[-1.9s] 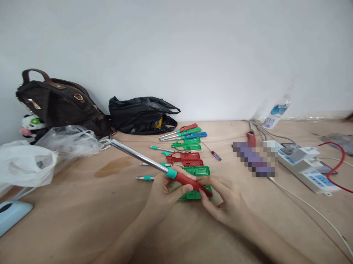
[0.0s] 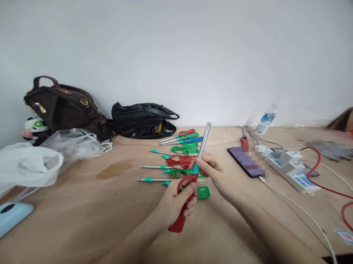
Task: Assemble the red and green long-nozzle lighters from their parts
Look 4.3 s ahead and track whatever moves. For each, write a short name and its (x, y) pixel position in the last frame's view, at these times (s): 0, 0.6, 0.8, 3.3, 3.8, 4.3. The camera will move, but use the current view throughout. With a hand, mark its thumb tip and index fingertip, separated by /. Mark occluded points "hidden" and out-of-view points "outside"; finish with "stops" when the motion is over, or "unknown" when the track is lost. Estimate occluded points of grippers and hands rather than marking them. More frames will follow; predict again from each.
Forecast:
red long-nozzle lighter: (191, 180) (188, 186) (189, 181) (177, 193) (181, 193) (184, 190)
left hand: (199, 183)/(194, 197) (200, 185)/(195, 199) (194, 178)/(192, 186) (168, 191)/(187, 177) (182, 188)/(187, 197) (185, 187)/(189, 192)
right hand: (195, 159)/(192, 171) (192, 162)/(189, 177) (197, 170)/(189, 173) unknown

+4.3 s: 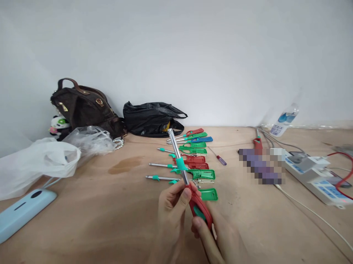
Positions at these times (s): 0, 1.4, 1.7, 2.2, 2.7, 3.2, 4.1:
red long-nozzle lighter: (191, 191) (209, 196) (208, 195) (208, 193) (208, 196) (209, 190) (213, 190)
left hand: (192, 188)/(195, 193) (213, 199)/(218, 201) (213, 198)/(218, 195) (209, 197)/(214, 188) (213, 189)/(220, 204) (213, 191)/(217, 188) (215, 192)/(222, 192)
right hand: (196, 215)/(189, 213) (240, 168)/(228, 162) (216, 185)/(209, 183) (213, 184)/(207, 183) (216, 182)/(205, 180) (207, 179)/(209, 190) (216, 184)/(205, 183)

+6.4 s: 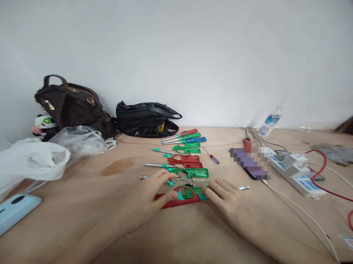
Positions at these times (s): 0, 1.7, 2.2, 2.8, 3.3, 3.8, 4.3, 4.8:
red long-nozzle lighter: (193, 196) (182, 215) (170, 231) (172, 196) (155, 176) (159, 173) (162, 170) (178, 214)
left hand: (175, 192)/(178, 183) (176, 153)/(167, 185) (146, 161)/(136, 202) (156, 152)/(158, 164) (150, 133)/(158, 136) unknown
right hand: (208, 194)/(203, 196) (180, 226)/(168, 235) unknown

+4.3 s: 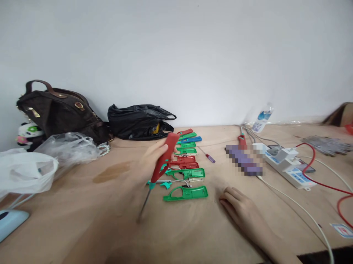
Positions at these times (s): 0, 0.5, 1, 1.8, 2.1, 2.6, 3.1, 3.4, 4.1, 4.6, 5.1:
red long-nozzle lighter: (156, 175) (176, 217) (169, 213) (169, 213) (169, 213) (169, 214) (168, 214) (167, 213) (166, 212) stops
small purple-handled screwdriver: (208, 156) (208, 156) (208, 156) (208, 156) (208, 156) (208, 156) (208, 156) (208, 156) (209, 170) (206, 173) (206, 173)
left hand: (171, 147)/(179, 141) (206, 228)/(212, 202) (196, 216)/(202, 198) (199, 212)/(203, 198) (199, 213)/(203, 198) (199, 214)/(201, 199) (198, 215)/(201, 199) (198, 213)/(202, 199) (198, 212)/(200, 198) stops
right hand: (223, 198)/(222, 205) (220, 202)/(218, 207) (214, 196)/(213, 204) (209, 199)/(210, 208) (208, 199)/(209, 209) (205, 201)/(209, 203) (208, 190)/(209, 192) (208, 157)/(210, 156) (207, 166)/(206, 168) (202, 173)/(203, 176) (203, 172)/(204, 175)

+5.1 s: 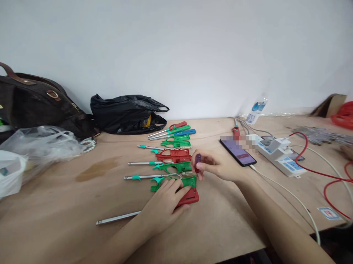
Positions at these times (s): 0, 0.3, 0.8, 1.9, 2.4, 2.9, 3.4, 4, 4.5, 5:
small purple-handled screwdriver: (197, 166) (197, 167) (197, 173) (197, 182) (200, 175) (199, 179) (198, 180) (198, 179) (199, 185) (199, 187)
right hand: (195, 165)/(196, 169) (195, 165)/(196, 170) (194, 177)/(189, 173) (196, 173)/(194, 185) (196, 180)/(198, 178) (198, 169)/(196, 175) (200, 172)/(202, 180) (192, 177)/(200, 180) (201, 178)/(204, 184) (201, 178)/(204, 182)

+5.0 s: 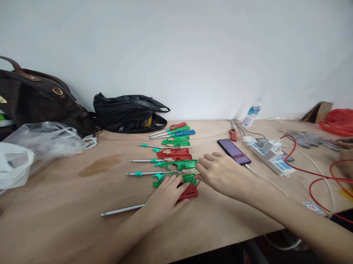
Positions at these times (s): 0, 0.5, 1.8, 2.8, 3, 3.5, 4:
right hand: (201, 173)/(203, 177) (198, 174)/(203, 175) (202, 172)/(204, 176) (206, 171)/(202, 177) (204, 172)/(201, 178) (206, 174)/(209, 177) (210, 170)/(212, 177)

